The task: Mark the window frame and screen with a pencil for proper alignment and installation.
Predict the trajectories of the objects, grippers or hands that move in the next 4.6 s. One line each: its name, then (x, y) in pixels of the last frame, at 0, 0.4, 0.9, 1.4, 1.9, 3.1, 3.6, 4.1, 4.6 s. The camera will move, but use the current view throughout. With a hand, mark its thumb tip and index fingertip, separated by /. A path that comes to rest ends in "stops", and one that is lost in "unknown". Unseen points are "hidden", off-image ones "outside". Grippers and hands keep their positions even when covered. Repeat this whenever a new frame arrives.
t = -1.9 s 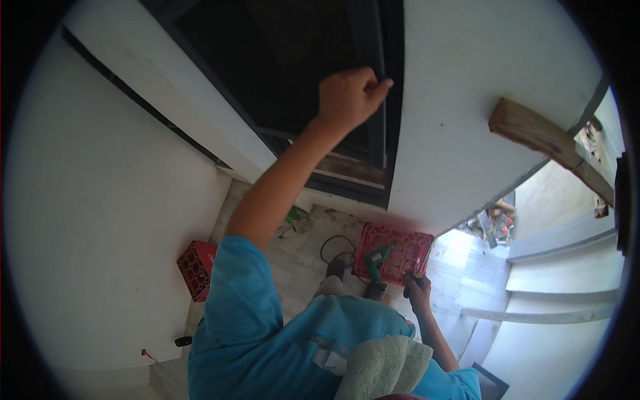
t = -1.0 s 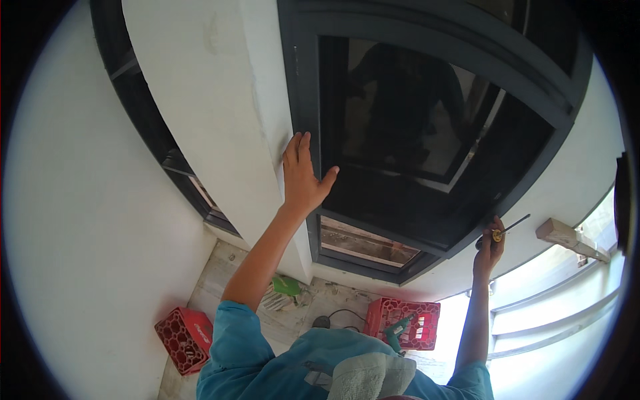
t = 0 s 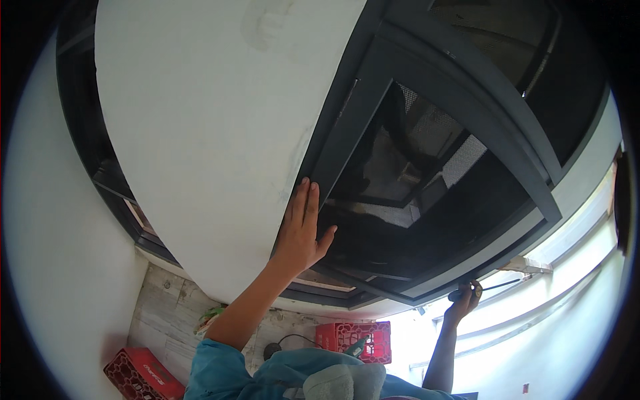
dark-framed mesh window screen: (430, 205) (418, 192) (441, 218) (455, 276) (444, 295) (435, 224) (438, 288) (435, 243) (417, 196)
black and yellow screwdriver: (478, 291) (473, 259) (484, 319) (457, 393) outside (470, 320) outside (456, 373) (468, 270)
left hand: (334, 227)/(314, 185) (332, 229)/(313, 185) (342, 235)/(313, 185) (338, 227)/(308, 179) (341, 233)/(315, 185) (342, 242)/(316, 190) stops
right hand: (467, 285)/(471, 281) (463, 259)/(467, 250) (475, 314)/(475, 316) (443, 383)/(441, 386) outside (472, 307)/(474, 305) outside (455, 362)/(461, 361) (461, 269)/(474, 257)

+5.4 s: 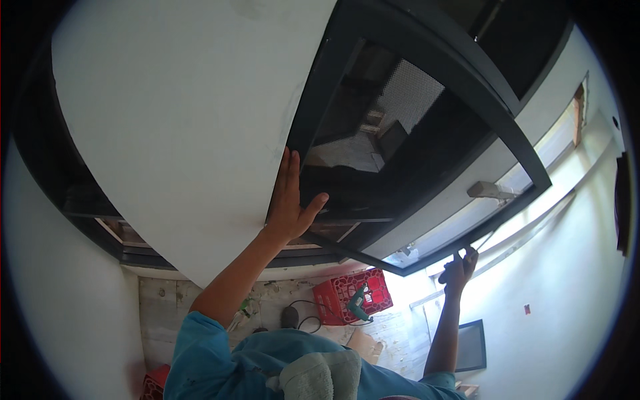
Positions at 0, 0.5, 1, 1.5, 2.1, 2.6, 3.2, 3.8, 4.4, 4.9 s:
dark-framed mesh window screen: (415, 165) (432, 219) (430, 216) (403, 146) (396, 139) (428, 202) (421, 213) (392, 146) (386, 140) (407, 166)
black and yellow screwdriver: (460, 263) (444, 371) (451, 363) (456, 227) (457, 206) (463, 335) (438, 354) (448, 219) (448, 206) (464, 273)
left hand: (325, 196)/(295, 153) (318, 194)/(289, 153) (314, 199)/(289, 155) (321, 201)/(291, 160) (319, 203)/(288, 162) (312, 211)/(288, 175) (257, 305)/(252, 311) (227, 344)/(222, 351) (240, 338)/(235, 347) (255, 300)/(249, 304)
right hand: (456, 254)/(464, 247) (429, 364)/(445, 354) (445, 366)/(451, 349) (460, 212)/(461, 208) (451, 199)/(456, 193) (453, 331)/(461, 320) (443, 350)/(439, 350) (448, 204)/(449, 201) (444, 198)/(448, 193) (462, 259)/(465, 254)

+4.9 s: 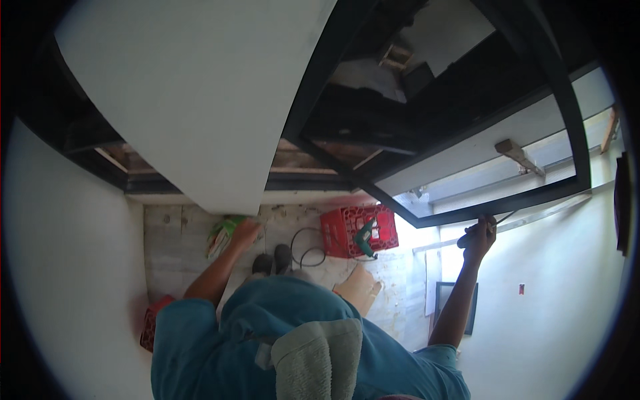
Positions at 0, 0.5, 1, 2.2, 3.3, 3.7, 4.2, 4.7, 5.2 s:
dark-framed mesh window screen: (440, 105) (433, 107) (426, 86) (454, 152) (421, 85) (441, 117) (453, 190) (374, 203) (140, 146)
black and yellow screwdriver: (480, 232) (482, 196) (473, 152) (447, 311) (470, 179) (466, 252) (403, 329) (308, 348) (233, 338)
left hand: (262, 225)/(254, 230) (302, 210)/(295, 205) (266, 282)/(259, 281) (248, 308)/(248, 302) (268, 278)/(264, 276) (253, 288)/(250, 283) (231, 300)/(228, 294) (256, 295)/(255, 278) (217, 300)/(212, 288)
right hand: (482, 217)/(485, 213) (482, 180)/(484, 178) (472, 138)/(475, 133) (429, 314)/(434, 305) (472, 167)/(474, 163) (467, 239)/(468, 238) (370, 345)/(374, 337) (288, 362)/(285, 346) (235, 358)/(217, 343)

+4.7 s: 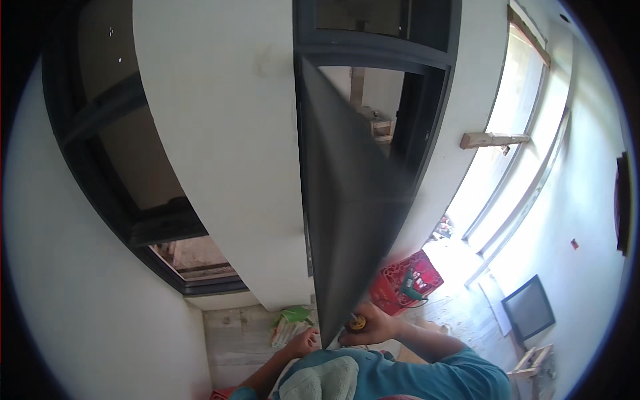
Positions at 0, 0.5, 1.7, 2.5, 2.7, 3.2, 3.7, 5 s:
dark-framed mesh window screen: (350, 200) (254, 191) (239, 199) (253, 187) (255, 189) (256, 185) (258, 184) (263, 181)
black and yellow screwdriver: (356, 321) (294, 327) (324, 200) (324, 201) (323, 203) (321, 202) (320, 201) (345, 248)
left hand: (320, 347)/(317, 335) (285, 361)/(279, 353) (282, 373)/(287, 383) (276, 360)/(283, 370) (272, 360)/(280, 370) (277, 363)/(285, 373) (280, 367)/(290, 376) (290, 367)/(286, 369)
right hand: (344, 341)/(338, 324) (299, 344)/(283, 331) (321, 201)/(318, 195) (322, 203)/(321, 198) (322, 203)/(320, 198) (321, 204)/(319, 199) (321, 202)/(320, 197) (340, 257)/(338, 253)

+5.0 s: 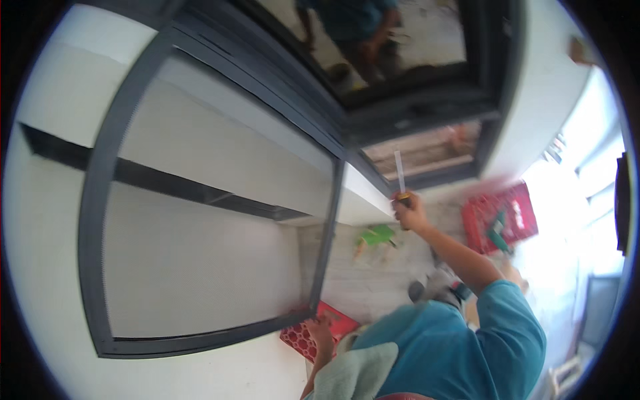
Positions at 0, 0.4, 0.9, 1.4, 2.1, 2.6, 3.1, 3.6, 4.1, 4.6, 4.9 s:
dark-framed mesh window screen: (205, 205) (341, 117) stops
black and yellow screwdriver: (403, 192) (428, 244) (423, 107) (417, 109) (444, 105) stops
yellow pencil: hidden hidden hidden hidden hidden hidden (521, 79) (515, 75) (513, 86) (507, 86) (505, 86)
left hand: (324, 314)/(320, 315) (377, 308)/(374, 304) (401, 302)/(396, 299) (406, 260)/(401, 260) (399, 138)/(396, 125) (452, 134)/(454, 129) (470, 137)/(476, 129) (476, 144)/(478, 131) (476, 135)/(477, 130) (479, 130)/(480, 127) (479, 130)/(479, 127)
right hand: (394, 206)/(392, 199) (429, 254)/(428, 238) (434, 112)/(423, 101) (429, 112)/(421, 103) unknown

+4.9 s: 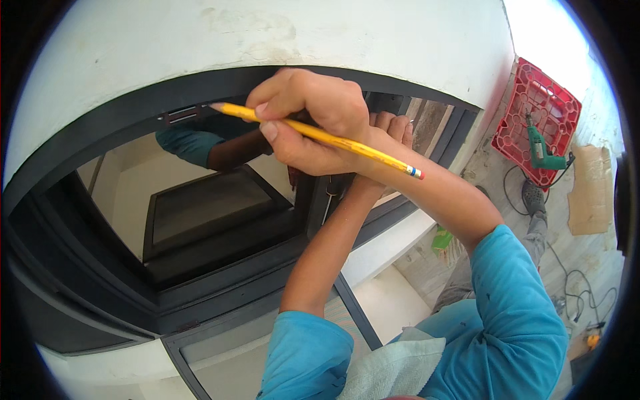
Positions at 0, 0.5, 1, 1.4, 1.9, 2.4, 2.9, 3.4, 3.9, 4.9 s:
dark-framed mesh window screen: (250, 360) (250, 360) (250, 360) outside (232, 293) (216, 218) (213, 217) (211, 218) (212, 217) (216, 219)
yellow pencil: (320, 135) (374, 191) (467, 273) (451, 326) (569, 259) (398, 189) (271, 158) (271, 162) (314, 159) (314, 164)
left hand: (410, 128)/(407, 124) (403, 143)/(397, 139) (411, 369)/(415, 367) (398, 374)/(406, 373) (459, 361)/(449, 351) (140, 151)/(110, 123) (130, 156)/(101, 132) (131, 159)/(104, 135) (127, 157)/(101, 135) (124, 157)/(98, 134)
right hand: (264, 128)/(271, 118) (342, 182)/(337, 161) (449, 277)/(445, 275) (433, 329)/(430, 326) (553, 250)/(544, 233) (331, 185)/(316, 156) (204, 146)/(194, 135) (203, 149)/(193, 142) (253, 141)/(244, 132) (249, 142)/(252, 139)

